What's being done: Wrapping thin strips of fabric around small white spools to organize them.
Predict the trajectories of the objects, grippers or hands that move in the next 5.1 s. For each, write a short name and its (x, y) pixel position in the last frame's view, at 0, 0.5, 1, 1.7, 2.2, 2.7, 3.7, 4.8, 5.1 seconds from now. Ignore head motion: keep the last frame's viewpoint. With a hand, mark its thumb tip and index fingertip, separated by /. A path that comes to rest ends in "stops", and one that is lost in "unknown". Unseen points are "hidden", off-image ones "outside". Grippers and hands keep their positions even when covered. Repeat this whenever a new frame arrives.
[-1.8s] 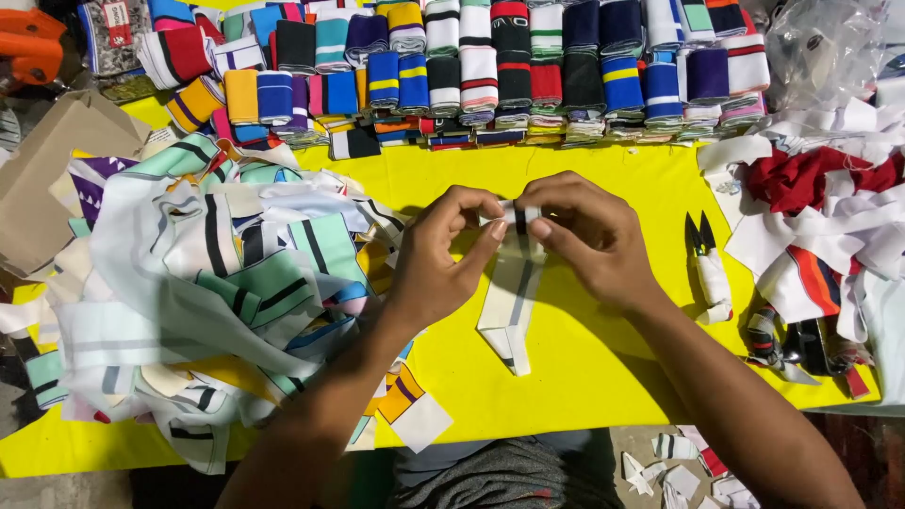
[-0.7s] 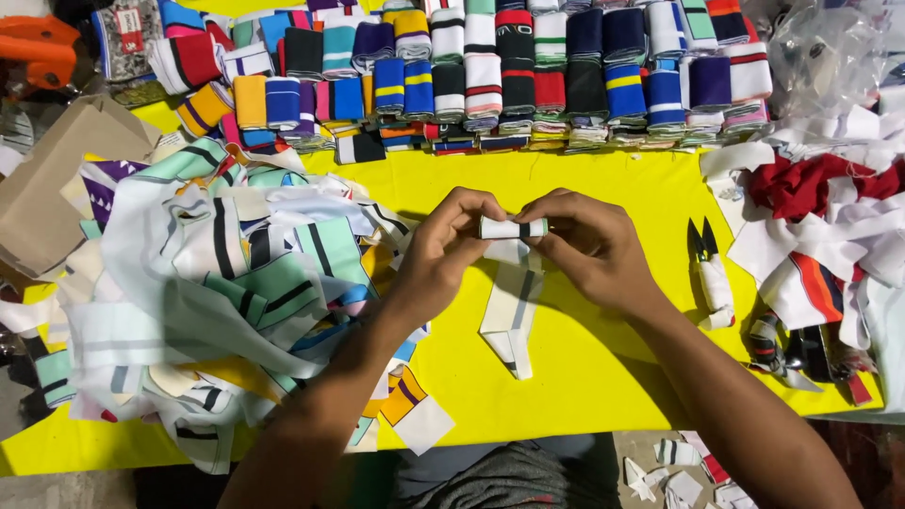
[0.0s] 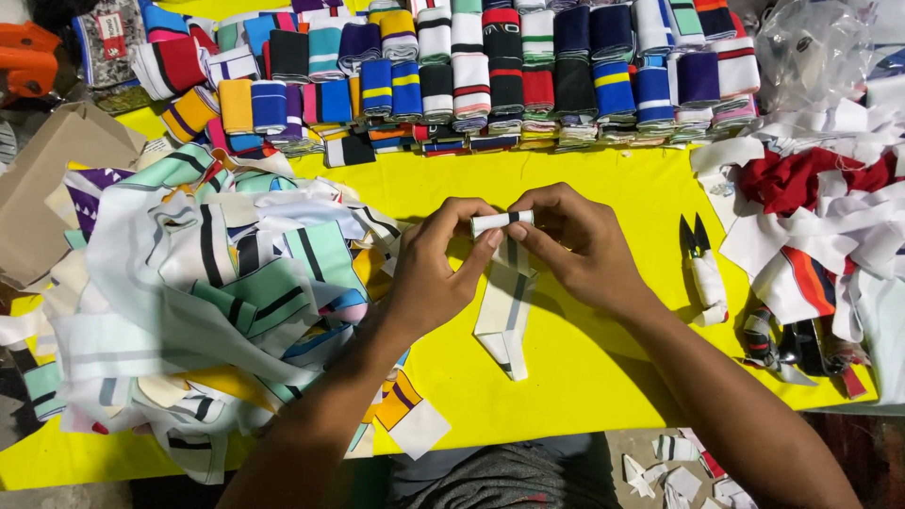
white fabric strip with black stripe: (503, 269) (502, 269) (503, 268) (500, 264) (499, 252) (497, 245) (498, 228) (491, 230) (499, 225)
left hand: (494, 240)/(492, 214) (494, 238)/(493, 211) (484, 239)/(485, 211) (486, 226)/(488, 205) (488, 235)/(494, 214) (480, 224)/(484, 205) (485, 228)/(489, 203) (508, 248)/(491, 202) (479, 231)/(481, 208)
right hand: (521, 233)/(516, 210) (520, 235)/(513, 212) (537, 224)/(517, 209) (524, 231)/(514, 205) (522, 227)/(508, 192) (524, 228)/(517, 202) (520, 225)/(515, 202) (515, 240)/(501, 214) (525, 226)/(513, 201)

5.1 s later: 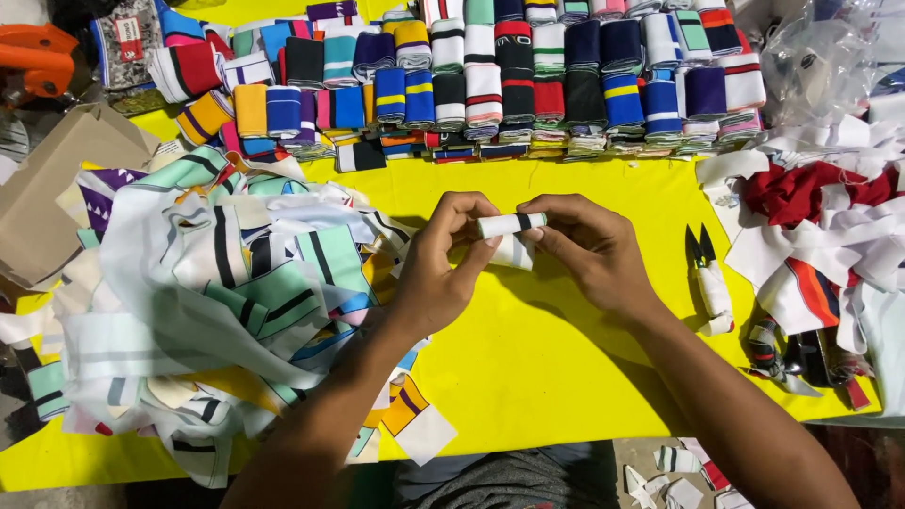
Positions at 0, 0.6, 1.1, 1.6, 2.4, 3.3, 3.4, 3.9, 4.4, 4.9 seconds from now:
white fabric strip with black stripe: (511, 232) (489, 220) (501, 227) (506, 230) (510, 222) (514, 219) (512, 222) (494, 215) (412, 198) (354, 152)
left hand: (491, 237)/(494, 214) (489, 228)/(489, 211) (492, 233)/(493, 217) (463, 217)/(486, 206) (506, 238)/(496, 199) (502, 229)/(493, 200) (499, 228)/(492, 200) (478, 216)/(478, 194) (356, 213)/(367, 194) (346, 193)/(344, 164)
right hand: (535, 233)/(525, 208) (528, 237)/(521, 179) (526, 242)/(516, 217) (545, 231)/(529, 208) (529, 231)/(524, 195) (533, 227)/(542, 183) (533, 227)/(550, 189) (525, 232)/(518, 227) (447, 216)/(428, 198) (382, 184)/(360, 153)

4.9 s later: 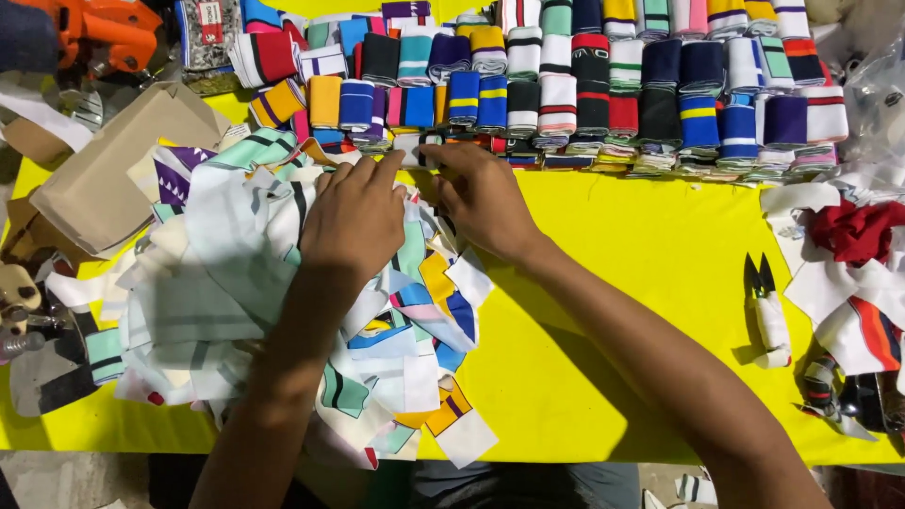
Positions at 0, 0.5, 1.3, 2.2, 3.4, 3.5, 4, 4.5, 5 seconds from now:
blue and white fabric strip: (460, 314) (460, 314) (460, 314) (585, 276) (639, 257) (607, 262) (590, 275) stops
left hand: (401, 188)/(400, 160) (402, 190)/(402, 152) (406, 191)/(404, 163) (546, 308)/(539, 277) (657, 274)/(648, 276) (606, 261)/(587, 231) (578, 257)/(580, 245) (568, 258)/(580, 231) (575, 251)/(577, 235)
right hand: (437, 183)/(419, 149) (435, 190)/(422, 154) (447, 263)/(443, 244) (720, 225)/(701, 215) (712, 205)/(691, 207) (713, 205)/(691, 210) (618, 245)/(602, 239) (609, 248)/(595, 231) (601, 255)/(591, 232)

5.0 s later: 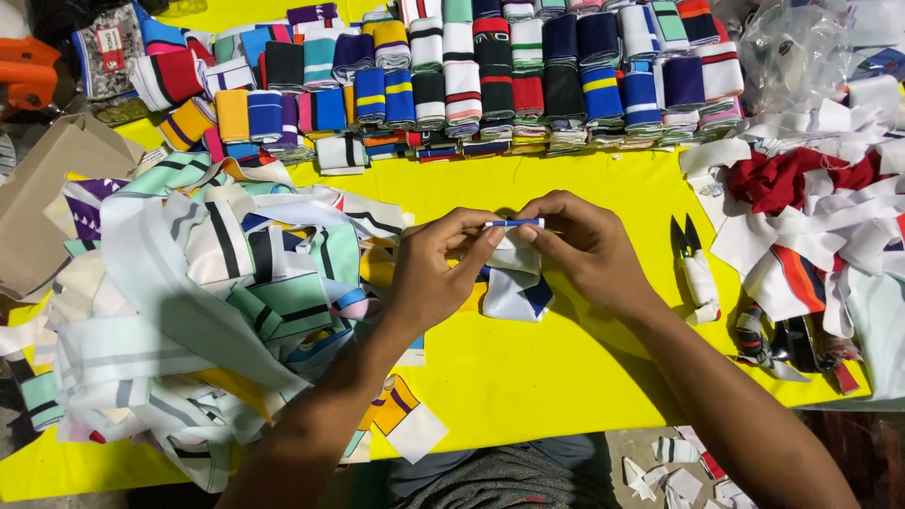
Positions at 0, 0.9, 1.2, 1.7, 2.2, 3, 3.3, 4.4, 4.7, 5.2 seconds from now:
left hand: (496, 239)/(500, 223) (487, 237)/(497, 218) (466, 236)/(491, 227) (491, 237)/(497, 215) (494, 241)/(486, 199) (492, 239)/(503, 223) (469, 231)/(497, 224) (499, 249)/(497, 223) (494, 247)/(494, 229) (489, 245)/(491, 226)
right hand: (528, 239)/(516, 218) (538, 240)/(525, 222) (541, 239)/(524, 226) (525, 248)/(512, 208) (532, 242)/(516, 217) (539, 242)/(524, 220) (548, 241)/(524, 225) (522, 250)/(512, 227) stops

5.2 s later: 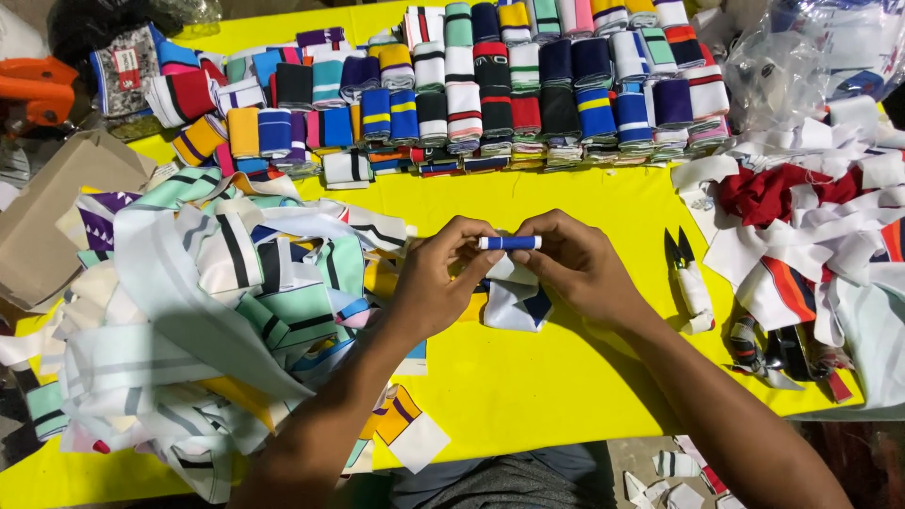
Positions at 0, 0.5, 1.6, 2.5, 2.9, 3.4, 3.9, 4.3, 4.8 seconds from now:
left hand: (489, 255)/(491, 238) (468, 244)/(492, 234) (497, 256)/(497, 242) (470, 254)/(494, 248) (497, 263)/(501, 246) (494, 255)/(494, 242) (505, 258)/(496, 240) (495, 256)/(492, 243) (490, 251)/(487, 237)
right hand: (526, 264)/(512, 241) (551, 254)/(522, 235) (520, 264)/(509, 244) (540, 259)/(515, 243) (521, 254)/(506, 224) (520, 260)/(510, 236) (517, 266)/(501, 245) (524, 257)/(509, 234) (523, 258)/(507, 234)

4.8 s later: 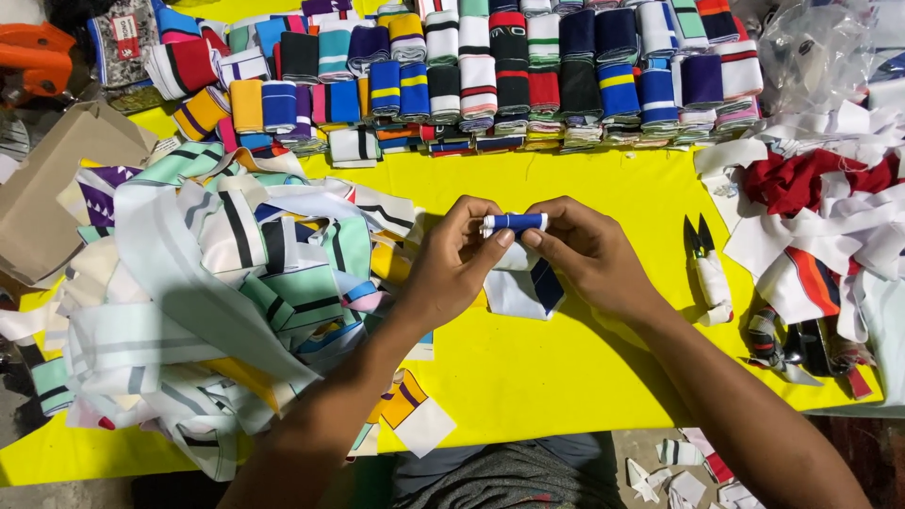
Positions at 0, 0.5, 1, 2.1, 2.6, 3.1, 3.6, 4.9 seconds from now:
left hand: (504, 237)/(500, 222) (503, 236)/(504, 225) (507, 241)/(510, 221) (510, 241)/(509, 231) (505, 239)/(506, 224) (480, 240)/(508, 229) (506, 240)/(507, 214) (496, 233)/(507, 219)

